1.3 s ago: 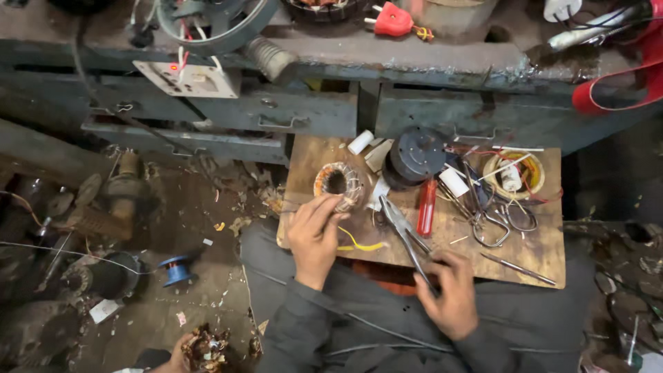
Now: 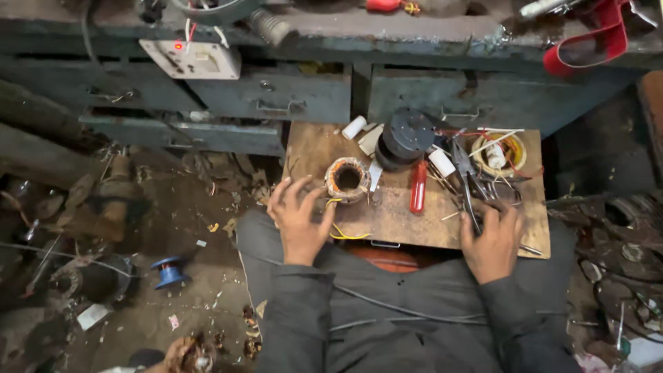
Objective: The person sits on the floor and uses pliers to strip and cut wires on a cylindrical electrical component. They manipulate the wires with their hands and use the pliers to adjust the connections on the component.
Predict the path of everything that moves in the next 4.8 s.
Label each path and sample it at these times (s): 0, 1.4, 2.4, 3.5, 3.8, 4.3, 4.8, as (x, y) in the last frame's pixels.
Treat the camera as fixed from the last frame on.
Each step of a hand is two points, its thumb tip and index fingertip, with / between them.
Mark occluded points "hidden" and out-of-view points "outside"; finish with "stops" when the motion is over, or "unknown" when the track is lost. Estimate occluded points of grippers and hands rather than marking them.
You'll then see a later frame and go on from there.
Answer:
left hand: (332, 207)/(322, 192) (346, 208)/(337, 190) (341, 203)/(341, 190) (344, 203)/(340, 189) (344, 207)/(340, 194) stops
right hand: (466, 217)/(479, 208) (470, 229)/(475, 221) (369, 188)/(372, 184) (402, 265)/(402, 258) stops

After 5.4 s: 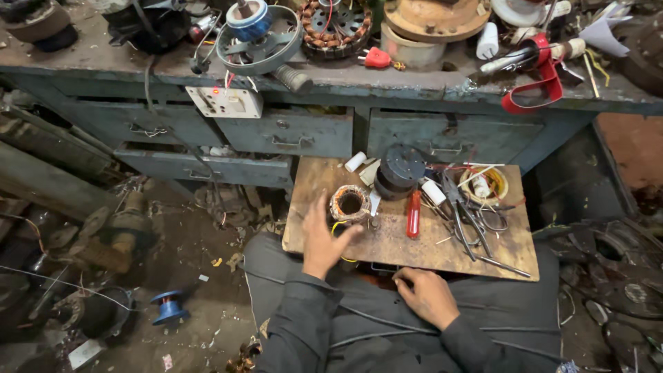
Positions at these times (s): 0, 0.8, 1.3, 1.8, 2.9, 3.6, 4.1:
copper-wound motor stator with yellow leads: (350, 205) (350, 212) (352, 217) stops
grey metal long-nose pliers: (461, 209) (461, 209) (461, 209) (461, 209) (462, 206) (455, 229) (395, 249)
left hand: (361, 228)/(322, 192) (369, 224)/(335, 205) (370, 232)/(337, 201) (319, 249)/(320, 233) (363, 241)/(355, 223) (358, 241)/(351, 224) (361, 246)/(349, 225)
right hand: (398, 282)/(397, 278) (395, 280)/(395, 277) (396, 281)/(395, 277) (396, 282)/(395, 278) (450, 230)/(462, 224) (441, 248)/(446, 242) (416, 273)/(406, 251)

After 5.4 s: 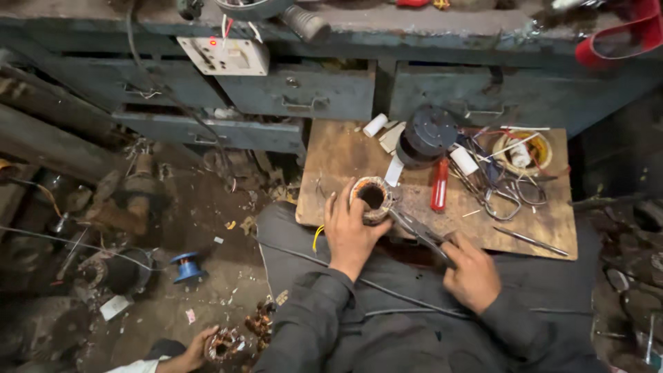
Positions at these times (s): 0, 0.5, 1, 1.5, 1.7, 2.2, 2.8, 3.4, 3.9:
grey metal long-nose pliers: (422, 232) (410, 246) (443, 265) (442, 244) (435, 235) (437, 243) (224, 304) hidden hidden
left hand: (389, 217)/(365, 206) (387, 222)/(368, 205) (391, 219)/(384, 206) (384, 219)/(387, 212) (386, 215)/(386, 214) (388, 213)/(385, 208) (247, 298)/(250, 305) (235, 341)/(252, 342) (224, 309)/(244, 314)
right hand: (452, 266)/(442, 251) (425, 295)/(426, 292) (477, 314)/(456, 279) (468, 282)/(457, 250) (459, 270)/(449, 241) (451, 277)/(447, 250) (493, 311)/(494, 298) (494, 331)/(492, 315) (496, 331)/(493, 317)

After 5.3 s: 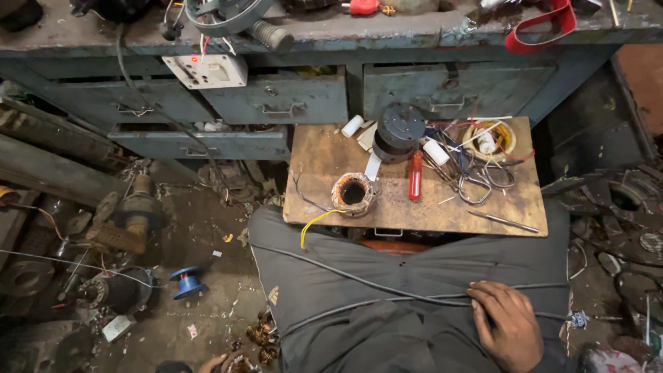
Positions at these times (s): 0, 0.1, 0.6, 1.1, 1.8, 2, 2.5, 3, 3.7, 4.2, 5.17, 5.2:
green-handled wire cutters: hidden hidden hidden hidden (390, 279) (419, 243) (420, 208) (421, 215) (421, 219) (422, 242) (422, 208) (422, 208)
left hand: (243, 317)/(260, 321) (243, 314)/(259, 317) (231, 302)/(247, 304) (211, 312)/(216, 305) (387, 222)/(383, 222) (363, 200)/(349, 191) (365, 201)/(365, 194) (363, 199)/(364, 196) (354, 192)/(354, 187) (355, 212)/(350, 196) (370, 204)/(361, 192) (370, 205)/(362, 192)
right hand: (475, 303)/(472, 291) (475, 305)/(473, 291) (477, 310)/(473, 296) (469, 300)/(466, 285) (390, 299)/(401, 264) (429, 265)/(422, 240) (427, 238)/(412, 206) (422, 230)/(417, 218) (428, 237)/(421, 220) (435, 265)/(424, 245) (420, 222)/(422, 203) (419, 221)/(422, 203)

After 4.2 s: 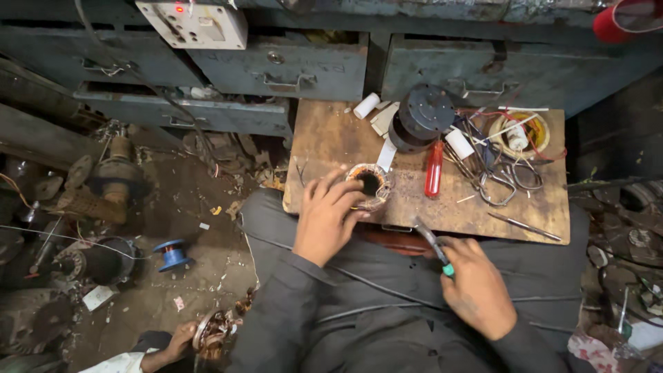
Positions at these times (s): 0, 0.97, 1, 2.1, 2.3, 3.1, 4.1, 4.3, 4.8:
green-handled wire cutters: (436, 249) (443, 215) (443, 216) (436, 225) (441, 225) (437, 218) (440, 215) (434, 215) (426, 220)
left hand: (366, 213)/(362, 195) (383, 206)/(375, 192) (383, 206)/(375, 192) (383, 205)/(372, 192) (383, 206)/(374, 193) (381, 206)/(375, 192) (370, 191)/(371, 190) stops
right hand: (448, 276)/(437, 253) (439, 231)/(443, 209) (439, 230)/(443, 210) (447, 244)/(433, 225) (443, 251)/(437, 223) (436, 233)/(437, 227) (447, 240)/(439, 214) (435, 233)/(434, 213) (434, 239)/(429, 234)

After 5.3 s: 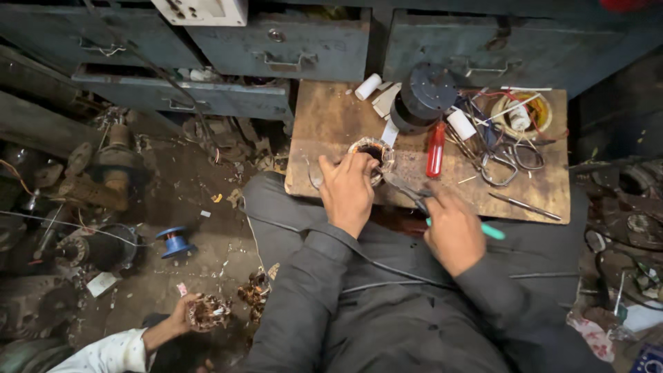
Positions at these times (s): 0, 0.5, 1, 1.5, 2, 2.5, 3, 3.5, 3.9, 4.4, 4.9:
green-handled wire cutters: (427, 202) (428, 194) (462, 232) (448, 247) (432, 221) (426, 196) (422, 206) (424, 201) (423, 201) (425, 187) (420, 198)
left hand: (371, 160)/(368, 161) (371, 161)/(368, 162) (382, 183)/(373, 172) (349, 186)/(351, 179) (358, 189)/(355, 183) (369, 186)/(362, 168) (369, 183)/(363, 170) (368, 181)/(365, 170) (361, 174)/(362, 170) (361, 170)/(360, 168) (372, 177)/(369, 165)
right hand: (435, 220)/(427, 197) (435, 216)/(429, 197) (470, 251)/(459, 224) (451, 263)/(445, 238) (441, 248)/(429, 209) (428, 217)/(429, 193) (416, 219)/(420, 211) (427, 216)/(420, 199) (424, 220)/(421, 207) (437, 206)/(426, 187) (427, 218)/(419, 201)

